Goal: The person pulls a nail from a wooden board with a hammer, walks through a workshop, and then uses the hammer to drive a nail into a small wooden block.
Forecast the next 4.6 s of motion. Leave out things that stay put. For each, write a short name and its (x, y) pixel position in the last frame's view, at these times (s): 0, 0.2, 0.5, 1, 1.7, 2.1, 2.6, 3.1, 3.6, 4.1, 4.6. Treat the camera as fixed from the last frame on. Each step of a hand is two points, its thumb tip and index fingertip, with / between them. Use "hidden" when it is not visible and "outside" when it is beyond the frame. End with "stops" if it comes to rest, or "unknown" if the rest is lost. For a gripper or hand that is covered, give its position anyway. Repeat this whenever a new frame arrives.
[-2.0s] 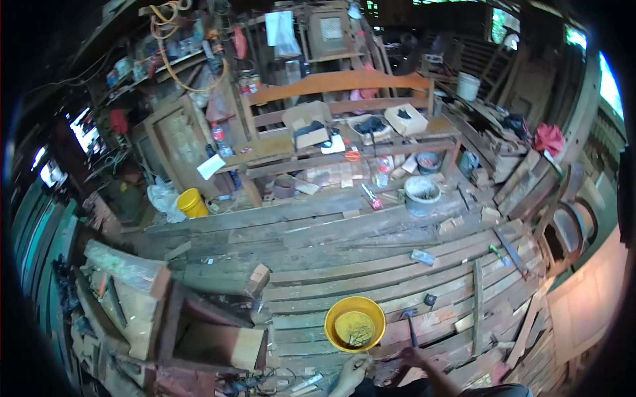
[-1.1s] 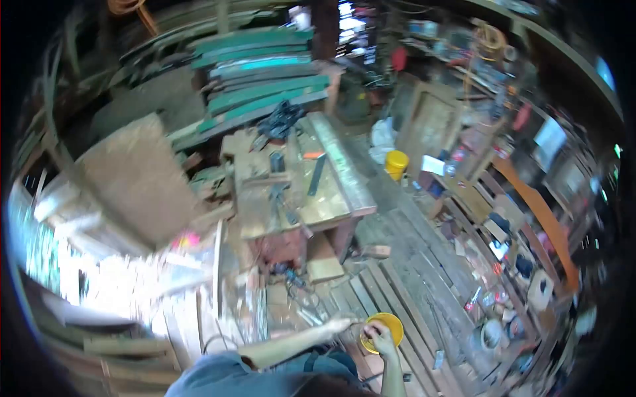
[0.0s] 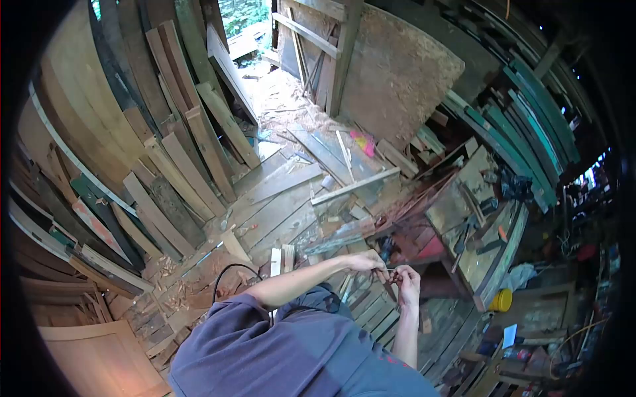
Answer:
long metal nail: (390, 270) (384, 245) (345, 217) hidden hidden hidden hidden (276, 45) (270, 35) (251, 33) (248, 32)
left hand: (384, 267)/(386, 278) (376, 242)/(379, 252) (338, 219)/(337, 231) (343, 165)/(348, 174) (301, 74)/(307, 81) (288, 64)/(293, 67) (271, 58)/(275, 57) (248, 43)/(249, 43) (240, 23)/(239, 23) (219, 5)/(214, 2) (216, 6)/(214, 2)
right hand: (401, 268)/(397, 270) (394, 240)/(389, 245) (358, 211)/(354, 214) (273, 203)/(274, 211) (250, 101)/(252, 104) (255, 92)/(259, 94) (271, 71)/(269, 72) (278, 43)/(278, 44) (272, 34)/(271, 34) (254, 32)/(253, 33) (250, 31)/(250, 31)

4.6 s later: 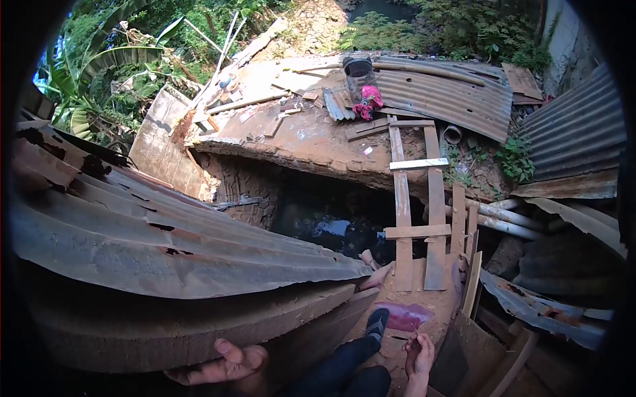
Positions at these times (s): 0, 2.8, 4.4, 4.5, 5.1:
long metal nail: (413, 331) (453, 288) (463, 306) (464, 308) (470, 315)
right hand: (421, 336)/(417, 338) (461, 283)/(460, 288) (470, 301)/(470, 311) (471, 304)/(471, 313) (475, 314)/(474, 320)

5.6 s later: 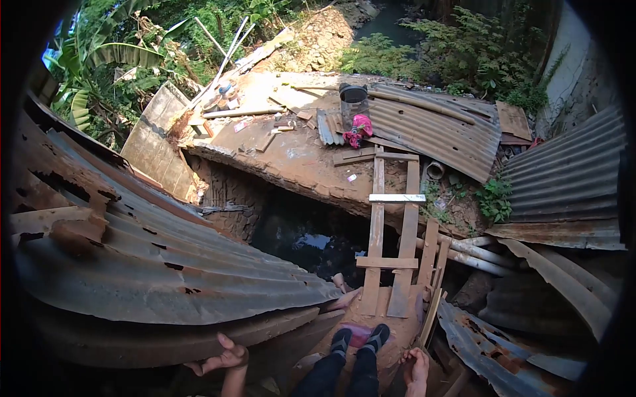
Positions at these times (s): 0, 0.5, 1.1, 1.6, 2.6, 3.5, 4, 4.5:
long metal nail: (408, 350) (409, 351) (408, 353) (409, 353) (380, 377) outside outside outside
left hand: (215, 336)/(182, 358) (216, 335)/(183, 356) (216, 337)/(184, 356) (209, 337)/(185, 355) (215, 329)/(185, 357) (232, 358)/(192, 377) outside/(229, 390) (197, 389)/(194, 382)
right hand: (414, 351)/(413, 355) (416, 353)/(414, 356) (415, 353)/(413, 356) (415, 355)/(413, 358) (382, 381)/(380, 384) outside outside outside

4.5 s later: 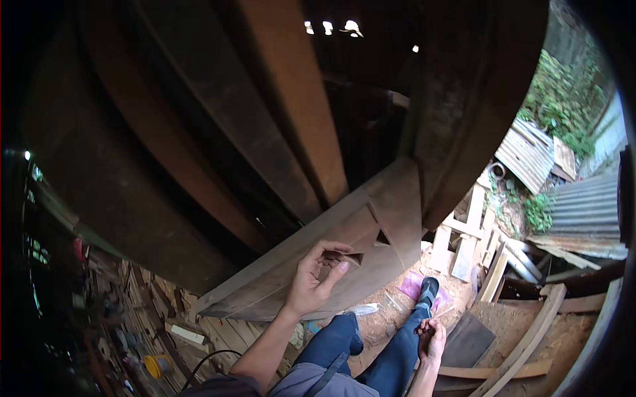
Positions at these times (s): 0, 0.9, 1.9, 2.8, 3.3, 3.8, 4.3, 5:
long metal nail: (429, 317) hidden (226, 383) (181, 380) (136, 368) (112, 356) (92, 361) (81, 367)
left hand: (346, 266)/(347, 250) (250, 300)/(248, 292) outside (181, 380)/(183, 378) (132, 367)/(133, 367) (111, 355)/(112, 356) (90, 360)/(90, 360) (80, 368)/(80, 368)
right hand: (434, 320)/(430, 325) (355, 320)/(355, 319) (226, 382)/(231, 385) (180, 380)/(184, 384) (139, 369)/(141, 373) (112, 356)/(114, 359) (92, 361)/(95, 364) (82, 367)/(85, 370)

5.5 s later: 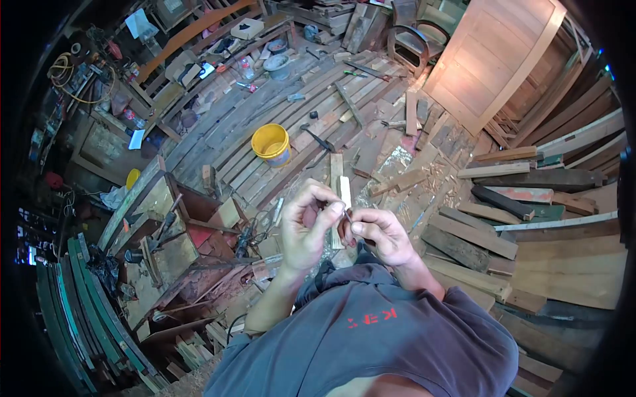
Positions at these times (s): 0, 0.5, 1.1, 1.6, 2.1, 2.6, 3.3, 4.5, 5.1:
long metal nail: (347, 211) (362, 216) (376, 221) (392, 177) (411, 132) (409, 128) (375, 131) (172, 65) (171, 50)
left hand: (339, 206)/(337, 205) (353, 205)/(355, 208) (369, 212)/(369, 210) (382, 166)/(382, 166) (403, 128)/(403, 125) (407, 118)/(403, 116) (369, 128)/(368, 130) (166, 72)/(170, 72) (169, 54)/(169, 53)
right hand: (354, 224)/(352, 239) (371, 226)/(367, 242) (383, 231)/(378, 245) (402, 189)/(399, 201) (419, 142)/(419, 151) (415, 131)/(415, 136) (385, 130)/(386, 132) (175, 59)/(174, 61) (174, 47)/(173, 49)

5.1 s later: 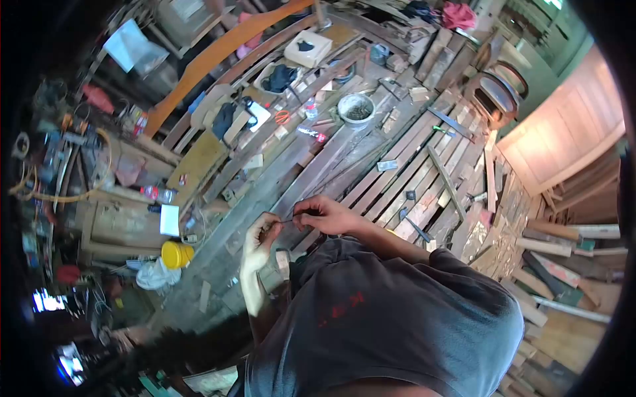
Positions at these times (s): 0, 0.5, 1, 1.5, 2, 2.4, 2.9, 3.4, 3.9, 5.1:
long metal nail: (287, 220) (299, 190) (304, 193) (320, 186) (369, 173) (421, 161) (446, 160) (467, 126) (478, 109) (502, 82)
left hand: (280, 227)/(281, 226) (288, 192)/(287, 191) (288, 187)/(288, 186) (311, 188)/(314, 183) (363, 173)/(364, 171) (414, 163)/(415, 161) (441, 158)/(441, 157) (464, 125)/(464, 126) (474, 108)/(472, 109) (498, 79)/(496, 80)
right hand: (299, 222)/(298, 226) (310, 193)/(310, 196) (313, 200)/(313, 203) (318, 189)/(319, 196) (372, 177)/(370, 177) (426, 166)/(423, 168) (448, 165)/(446, 164) (472, 128)/(470, 128) (481, 108)/(480, 111) (506, 85)/(506, 85)

